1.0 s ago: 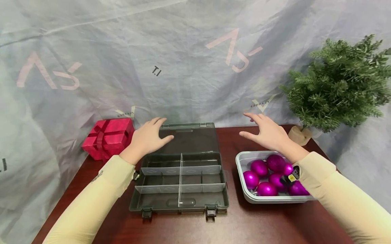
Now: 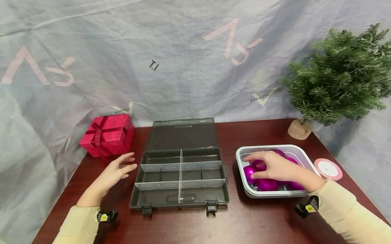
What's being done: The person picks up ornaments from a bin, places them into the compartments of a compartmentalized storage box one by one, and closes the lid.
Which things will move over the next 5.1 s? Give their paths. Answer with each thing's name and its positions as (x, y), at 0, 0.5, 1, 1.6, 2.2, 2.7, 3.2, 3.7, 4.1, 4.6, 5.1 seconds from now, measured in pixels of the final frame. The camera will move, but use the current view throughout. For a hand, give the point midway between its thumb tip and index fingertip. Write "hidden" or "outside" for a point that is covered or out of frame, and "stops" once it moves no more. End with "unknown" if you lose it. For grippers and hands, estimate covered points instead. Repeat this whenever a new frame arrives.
smooth magenta ball ornament: (250, 174) (252, 174) (252, 174) (253, 166) (246, 152) (216, 149) (191, 146) (172, 149) (170, 157) stops
left hand: (138, 160) (143, 168) stops
right hand: (248, 169) (250, 174) (250, 173) (255, 165) (248, 151) (219, 148) (193, 147) (173, 150) (171, 157) (170, 160) (178, 151)

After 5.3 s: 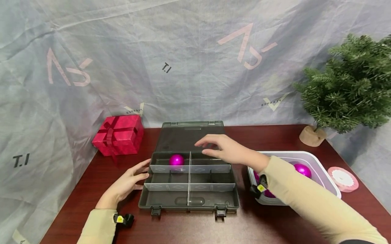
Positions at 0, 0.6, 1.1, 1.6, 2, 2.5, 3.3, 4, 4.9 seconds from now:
glittery magenta ball ornament: (280, 169) (280, 169) (280, 169) (280, 169) (279, 169) (280, 167) (261, 152) (216, 151) (203, 157)
right hand: (201, 149) (235, 156) (270, 154) (280, 165) (278, 168) (281, 166) (263, 149) (218, 150) (204, 155)

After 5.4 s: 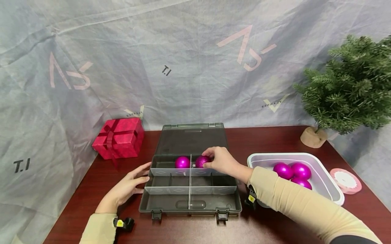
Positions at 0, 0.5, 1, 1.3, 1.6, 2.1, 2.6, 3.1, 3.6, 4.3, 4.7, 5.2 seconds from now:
smooth magenta ball ornament: (264, 176) (264, 176) (264, 176) (264, 176) (264, 176) (264, 176) (262, 176) (263, 167) (255, 159) (218, 157) (190, 164) (168, 173)
right hand: (205, 162) (208, 159) (223, 150) (243, 150) (258, 157) (260, 168) (260, 173) (264, 164) (257, 156) (219, 155) (191, 162) (168, 171)

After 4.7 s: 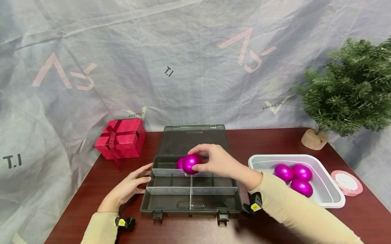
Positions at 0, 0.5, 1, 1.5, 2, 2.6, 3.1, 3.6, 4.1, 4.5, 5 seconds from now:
smooth magenta ball ornament: (192, 164) (169, 173) (163, 177) (161, 179) stops
smooth magenta ball ornament: (277, 194) (277, 194) (277, 194) (277, 194) (277, 194) (277, 194) (277, 194) (277, 194) (277, 195) (277, 194) (270, 177)
right hand: (192, 162) (169, 171) (162, 176) (160, 177) (170, 170) (207, 157) (248, 158) (272, 180) (278, 191) (276, 193) (271, 175)

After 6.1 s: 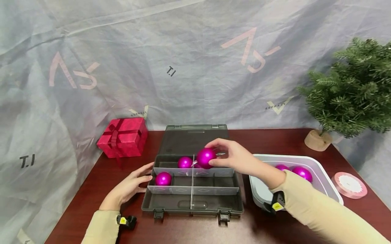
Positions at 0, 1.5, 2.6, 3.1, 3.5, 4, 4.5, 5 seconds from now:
smooth magenta ball ornament: (206, 158) (183, 180) stops
smooth magenta ball ornament: (282, 169) (282, 169) (282, 169) (282, 169) (282, 169) (285, 174) (280, 169) (261, 161)
right hand: (209, 156) (185, 176) (243, 158) (279, 157) (284, 166) (285, 172) (283, 167) (266, 160)

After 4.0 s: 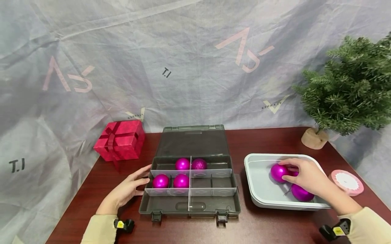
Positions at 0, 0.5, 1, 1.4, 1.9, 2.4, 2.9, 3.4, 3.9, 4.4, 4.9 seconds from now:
smooth magenta ball ornament: (280, 173) (275, 168) (257, 161) (225, 164) (205, 177) (202, 179) stops
right hand: (281, 172) (280, 167) (262, 159) (229, 163) (205, 176) (204, 178) (205, 179) (229, 164) (267, 151) (291, 153) (296, 161)

